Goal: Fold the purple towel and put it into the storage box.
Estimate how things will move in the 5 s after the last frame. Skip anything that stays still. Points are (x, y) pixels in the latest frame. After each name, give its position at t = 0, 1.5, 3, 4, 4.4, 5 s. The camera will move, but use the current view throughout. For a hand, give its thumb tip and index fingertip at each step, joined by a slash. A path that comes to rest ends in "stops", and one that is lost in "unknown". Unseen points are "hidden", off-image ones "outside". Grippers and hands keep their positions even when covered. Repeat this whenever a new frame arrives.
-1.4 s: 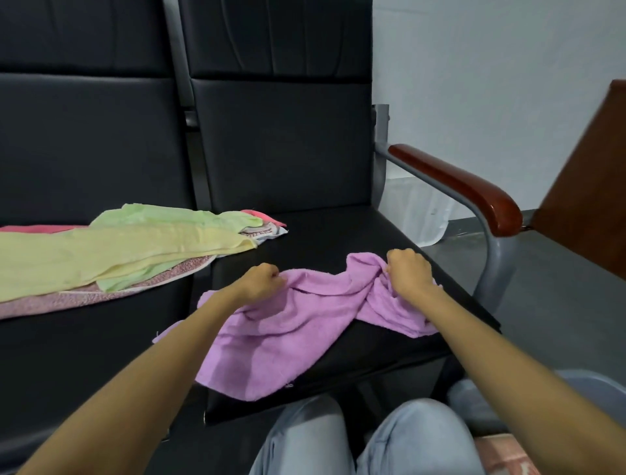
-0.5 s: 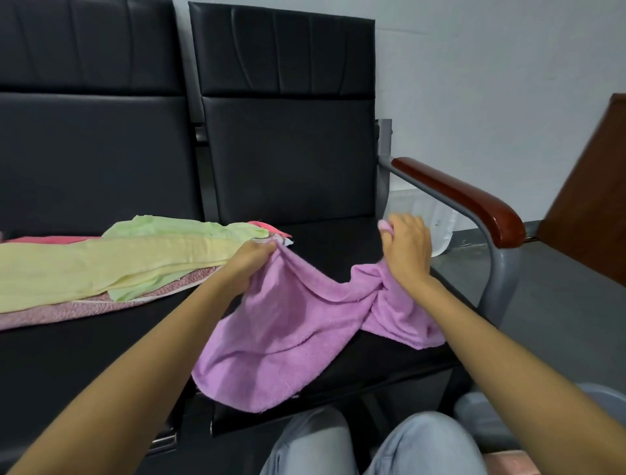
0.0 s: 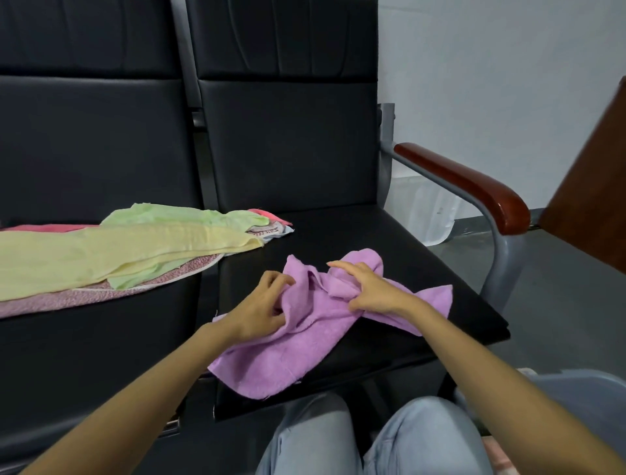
purple towel: (313, 315) (302, 316) (294, 197) (327, 216) (335, 163) (333, 313)
left hand: (290, 316)/(294, 287) (264, 274)/(288, 268) (169, 85)/(196, 89) (226, 91)/(221, 107) (237, 94)/(245, 104) (246, 263)/(242, 272)
right hand: (350, 305)/(328, 265) (326, 272)/(302, 256) (432, 96)/(424, 94) (459, 95)/(447, 96) (481, 105)/(474, 105) (419, 276)/(429, 278)

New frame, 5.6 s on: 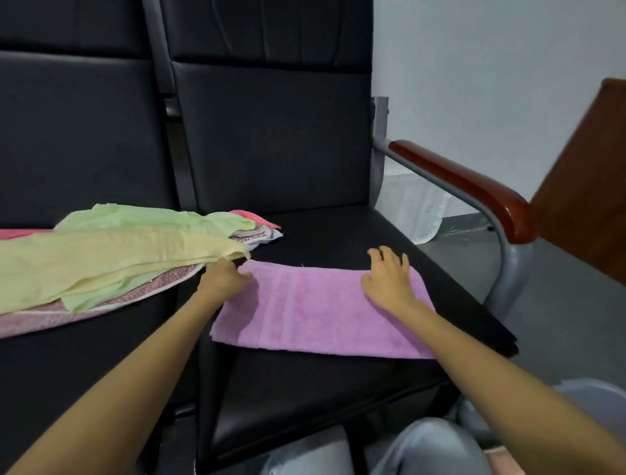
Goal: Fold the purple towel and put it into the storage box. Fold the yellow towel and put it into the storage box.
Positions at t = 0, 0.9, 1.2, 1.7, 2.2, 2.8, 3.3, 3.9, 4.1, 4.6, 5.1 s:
purple towel: (321, 310) (355, 328) (362, 325) (376, 328) outside outside outside stops
yellow towel: (88, 260) (88, 260) (88, 260) (88, 260) (88, 260) (88, 260) (88, 260) (88, 260) (88, 260) outside outside
left hand: (251, 273)/(231, 272) (375, 278)/(383, 277) (328, 281)/(327, 267) (343, 301)/(324, 273) (601, 420)/(623, 435) (520, 465)/(518, 471) (519, 416)/(521, 420) (216, 294)/(226, 303) (136, 288)/(135, 263) (142, 270)/(108, 266) (131, 288)/(122, 292)
right hand: (370, 271)/(373, 247) (406, 276)/(386, 294) (391, 307)/(399, 310) (403, 326)/(400, 291) outside outside outside (277, 294)/(270, 287) (211, 282)/(205, 268) (163, 270)/(155, 247) (235, 254)/(230, 252)

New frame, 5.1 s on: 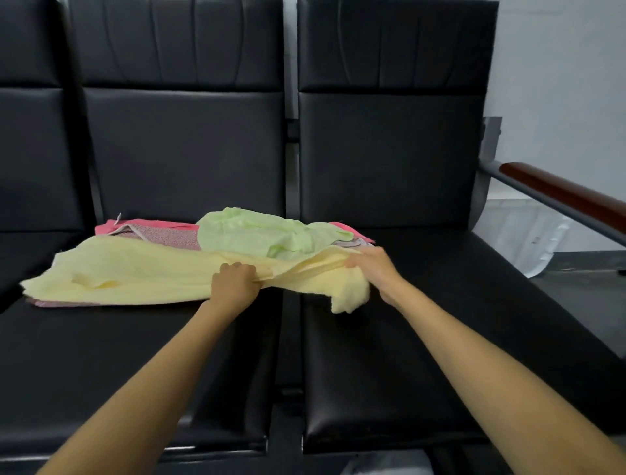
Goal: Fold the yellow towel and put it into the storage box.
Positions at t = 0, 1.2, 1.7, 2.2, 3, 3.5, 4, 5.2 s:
yellow towel: (191, 272) (436, 324) (428, 330) (438, 335) (444, 342) (470, 336) (483, 360) (422, 347)
left hand: (255, 278)/(248, 281) (396, 335)/(384, 311) (372, 301)/(370, 304) (404, 310)/(398, 315) (415, 314)/(422, 322) (455, 296)/(462, 300) (435, 330)/(440, 334) (356, 333)/(348, 331)
right hand: (344, 261)/(338, 259) (464, 324)/(453, 296) (456, 323)/(459, 315) (498, 310)/(496, 303) (448, 369)/(474, 355) (517, 288)/(536, 289) (572, 285)/(604, 278) (391, 327)/(422, 330)

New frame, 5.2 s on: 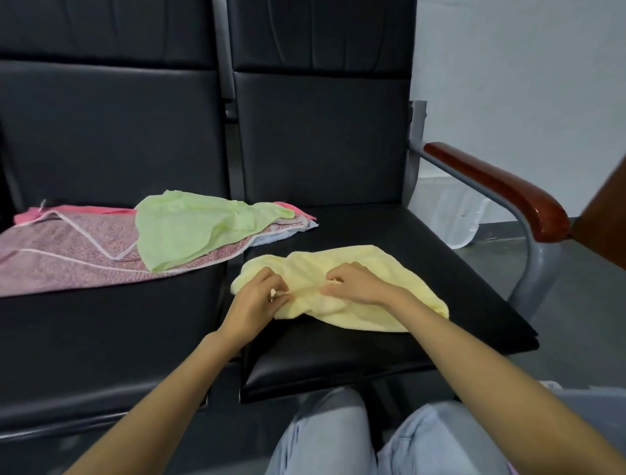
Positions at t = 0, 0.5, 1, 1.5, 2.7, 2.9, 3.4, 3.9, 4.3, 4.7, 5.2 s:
yellow towel: (333, 297) (331, 300) (341, 291) (344, 293) (327, 254) (327, 246) (323, 244) (319, 256) (326, 250) (327, 229) (347, 162)
left hand: (289, 297)/(281, 295) (303, 311)/(308, 309) (310, 285)/(313, 286) (328, 285)/(326, 282) (290, 180)/(280, 185) (278, 164)/(269, 171) (240, 158)/(234, 162) (245, 173)/(238, 175) (245, 177)/(238, 179) (236, 156)/(234, 159) (208, 12)/(204, 19)
right hand: (319, 289)/(343, 287) (321, 293)/(311, 259) (380, 251)/(386, 257) (357, 265)/(360, 275) (387, 225)/(387, 217) (418, 214)/(411, 214) (456, 248)/(441, 239) (434, 273)/(435, 273) (444, 239)/(435, 232) (458, 188)/(453, 192) (501, 28)/(493, 49)

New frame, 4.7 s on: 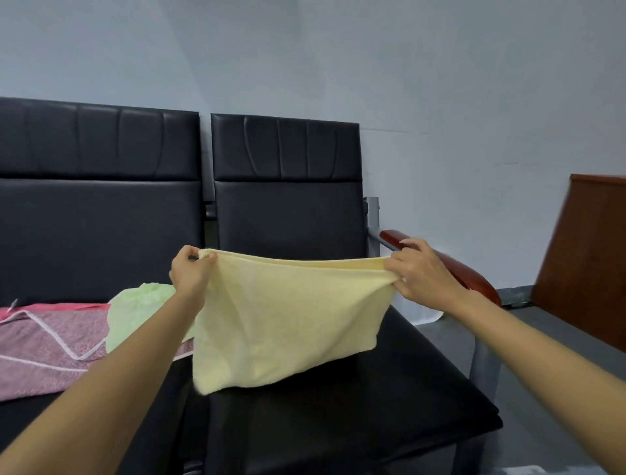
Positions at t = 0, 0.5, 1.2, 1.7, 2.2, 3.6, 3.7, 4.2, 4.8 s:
yellow towel: (289, 315) (300, 258) (309, 308) (308, 245) (322, 388) (311, 372) (309, 371) (338, 384) (335, 381)
left hand: (209, 254)/(206, 258) (191, 160)/(186, 167) (219, 190)/(212, 199) (225, 189)/(220, 197) (242, 321)/(231, 330) (235, 342)/(230, 349) (234, 324)/(229, 326) (350, 324)/(338, 311) (309, 360)/(303, 345)
right hand: (396, 275)/(392, 278) (402, 164)/(402, 175) (422, 202)/(409, 201) (431, 205)/(420, 203) (436, 339)/(436, 346) (282, 365)/(291, 345) (272, 366)/(284, 345) (381, 333)/(359, 358) (365, 362)/(375, 354)

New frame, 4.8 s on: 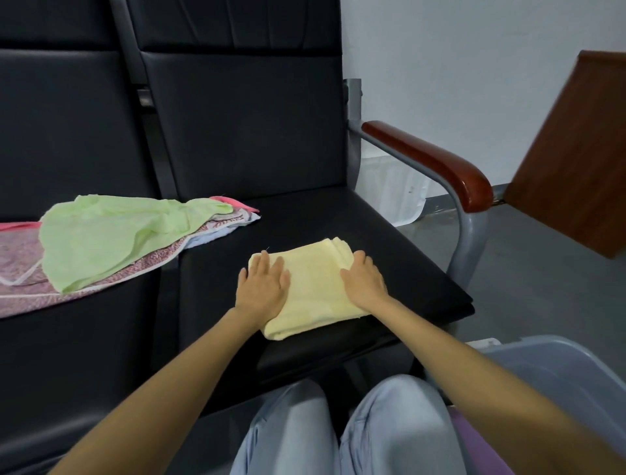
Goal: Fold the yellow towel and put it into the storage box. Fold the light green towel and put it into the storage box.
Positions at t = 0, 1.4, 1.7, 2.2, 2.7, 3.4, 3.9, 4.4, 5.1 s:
yellow towel: (313, 288) outside outside outside outside hidden hidden hidden hidden
light green towel: (115, 235) (115, 235) (115, 235) (115, 235) (115, 235) (115, 235) (115, 235) (96, 235) (108, 279)
left hand: (284, 269)/(277, 254) outside outside outside outside (263, 273)/(269, 271) (94, 277)/(81, 263) (111, 284)/(99, 279) (195, 292)/(183, 252)
right hand: (345, 267)/(355, 259) outside outside outside outside (314, 270)/(315, 271) (148, 258)/(144, 252) (136, 230)/(146, 242) (221, 258)/(214, 251)

